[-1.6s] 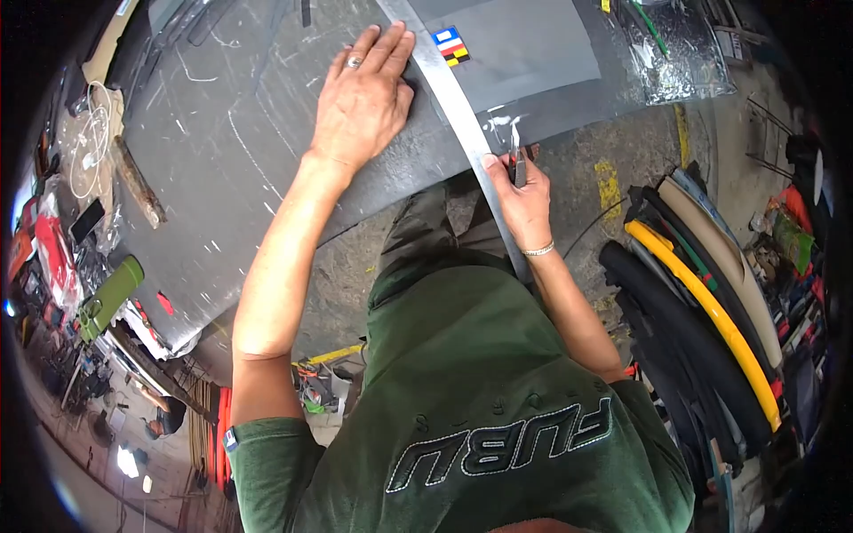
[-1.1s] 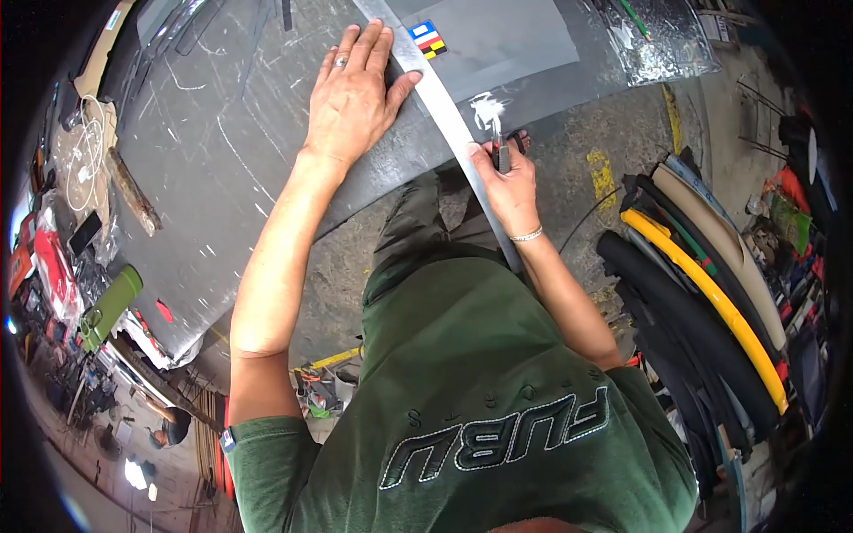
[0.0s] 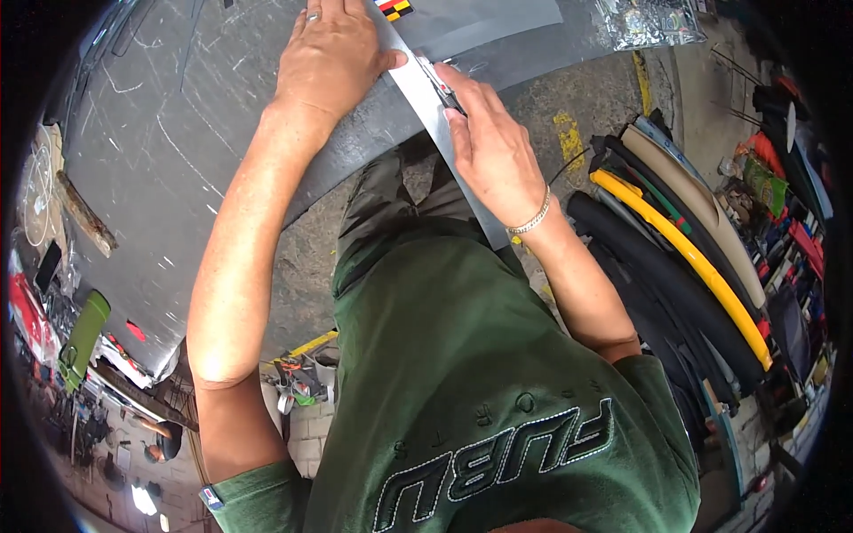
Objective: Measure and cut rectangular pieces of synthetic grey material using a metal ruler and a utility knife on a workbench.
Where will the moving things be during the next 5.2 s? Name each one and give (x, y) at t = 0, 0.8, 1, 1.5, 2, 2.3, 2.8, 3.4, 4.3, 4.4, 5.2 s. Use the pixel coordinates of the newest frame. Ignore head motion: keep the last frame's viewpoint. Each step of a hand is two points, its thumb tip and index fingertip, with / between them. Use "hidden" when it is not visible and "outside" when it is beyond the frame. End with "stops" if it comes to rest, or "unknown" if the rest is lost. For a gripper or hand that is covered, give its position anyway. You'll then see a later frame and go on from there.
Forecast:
utility knife: (444, 91) (447, 90) (445, 89) (443, 87) (446, 90) (498, 85) (455, 55) (408, 27) (409, 34) (411, 37) (409, 41)
right hand: (461, 116)/(450, 69) (461, 116)/(449, 70) (461, 116)/(448, 70) (465, 115)/(446, 69) (472, 120)/(447, 71) (487, 111)/(477, 58) (495, 15)/(494, 3) outside outside outside outside

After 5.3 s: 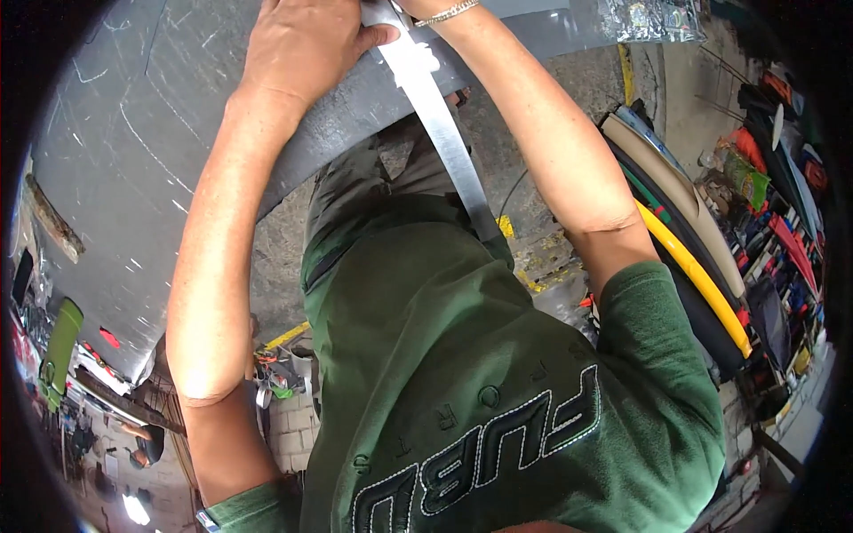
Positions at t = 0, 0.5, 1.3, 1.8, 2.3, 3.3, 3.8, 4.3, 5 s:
long metal ruler: (414, 80) (407, 52) (386, 31) outside (597, 14) (396, 5) (367, 38) stops
utility knife: (399, 15) outside (474, 118) (518, 144) (594, 158) (486, 136) (426, 118) (414, 109) (416, 112)
grey sheet with flag patch: (522, 8) (522, 8) (522, 8) (522, 8) outside outside stops
left hand: (377, 33)/outside (391, 19)/outside (386, 20)/outside (345, 15)/outside (409, 14)/outside (362, 17)/outside (360, 32)/outside stops
right hand: outside outside (458, 141)/(487, 129) (508, 138)/(517, 146) (587, 140)/(578, 154) (467, 135)/(475, 138) (414, 139)/(445, 94) (417, 133)/(433, 83) (416, 131)/(431, 87)

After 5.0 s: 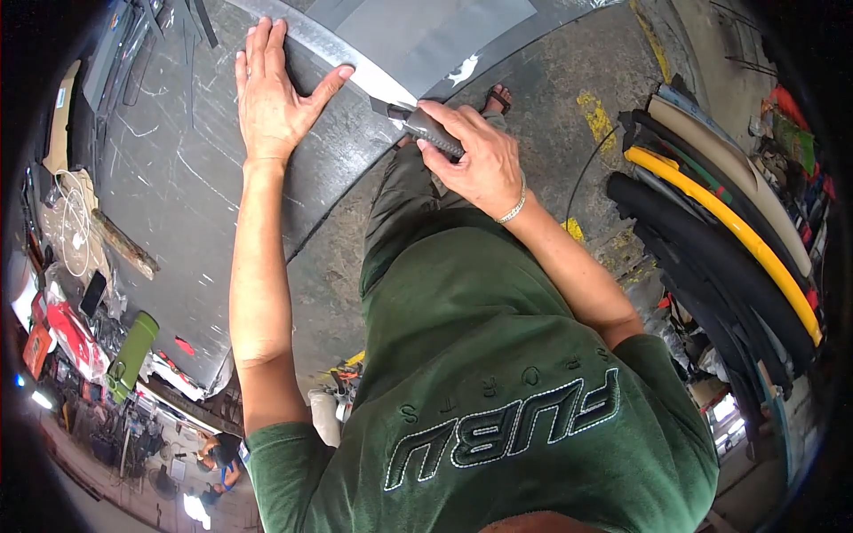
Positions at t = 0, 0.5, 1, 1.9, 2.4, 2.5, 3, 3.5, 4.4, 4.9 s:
utility knife: (424, 128) (428, 129) (433, 134) (433, 134) (434, 134) (434, 135) (432, 129) (439, 127) (438, 130) (471, 104)
right hand: (429, 144)/(429, 104) (434, 145)/(430, 104) (440, 147)/(434, 107) (441, 147)/(435, 107) (442, 148)/(434, 107) (441, 147)/(435, 108) (437, 145)/(433, 106) (437, 139)/(438, 103) (437, 142)/(441, 105) (466, 115)/(461, 75)

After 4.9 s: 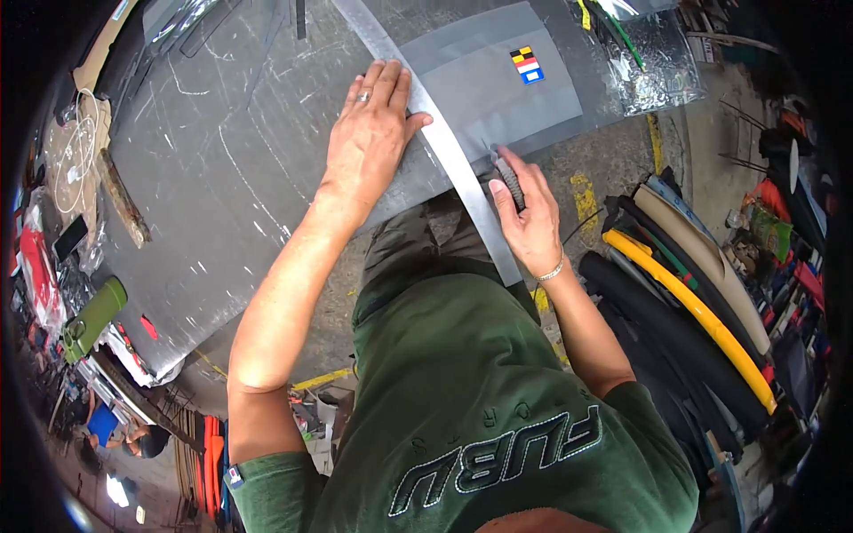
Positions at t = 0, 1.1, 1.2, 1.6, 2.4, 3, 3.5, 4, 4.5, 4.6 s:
long metal ruler: (440, 133) (429, 104) (431, 105) (430, 106) (435, 118) (441, 133) stops
utility knife: (508, 177) (438, 97) (439, 97) (435, 93) (434, 92) (511, 87) (444, 57) (399, 42) stops
left hand: (435, 120)/(409, 71) (439, 142)/(414, 85) (439, 142)/(414, 85) (435, 141)/(414, 84) (437, 137)/(415, 80) stops
right hand: (501, 185)/(507, 150) (457, 124)/(447, 77) (457, 124)/(447, 78) (456, 123)/(444, 76) (466, 122)/(440, 73) (533, 61)/(478, 35) outside outside outside outside

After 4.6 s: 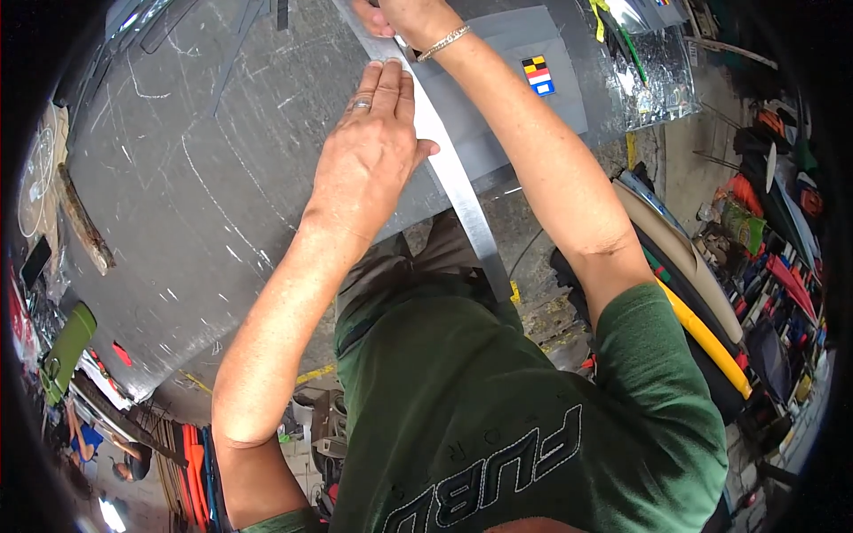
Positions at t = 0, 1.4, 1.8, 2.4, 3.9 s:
long metal ruler: (447, 153) (504, 232) (535, 279) (620, 282) outside
utility knife: (397, 40) (720, 272) (531, 247) (564, 257) (594, 34)
right hand: outside (593, 169)/(616, 135) (477, 225)/(495, 209) (499, 242)/(530, 226) (568, 44)/(588, 29)

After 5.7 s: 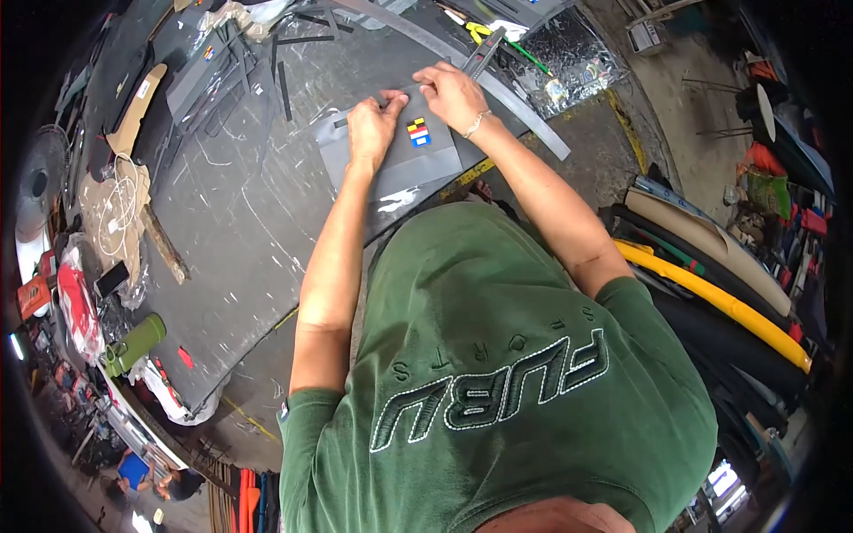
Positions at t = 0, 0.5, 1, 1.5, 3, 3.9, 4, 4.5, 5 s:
utility knife: (485, 51) (485, 51) (485, 51) (483, 52) (413, 103) (415, 109) (414, 104) (428, 77) (433, 78)
thin dark grey strip: (389, 99) (387, 98) (380, 103) (382, 92) (380, 101) (378, 104) (378, 101) (372, 95) hidden
left hand: (409, 100)/(396, 102) (399, 97)/(393, 99) (401, 102)/(394, 99) (412, 98)/(401, 95) (413, 101)/(406, 102) (411, 102)/(406, 104) (410, 103)/(406, 104) (403, 103)/(402, 99) (368, 127)/(374, 123)
right hand: (416, 89)/(410, 83) (423, 93)/(423, 92) (421, 88)/(424, 87) (482, 59)/(507, 41) (436, 138)/(436, 112) (435, 141)/(435, 115) (437, 134)/(439, 107) (424, 94)/(451, 90) (426, 94)/(455, 93)

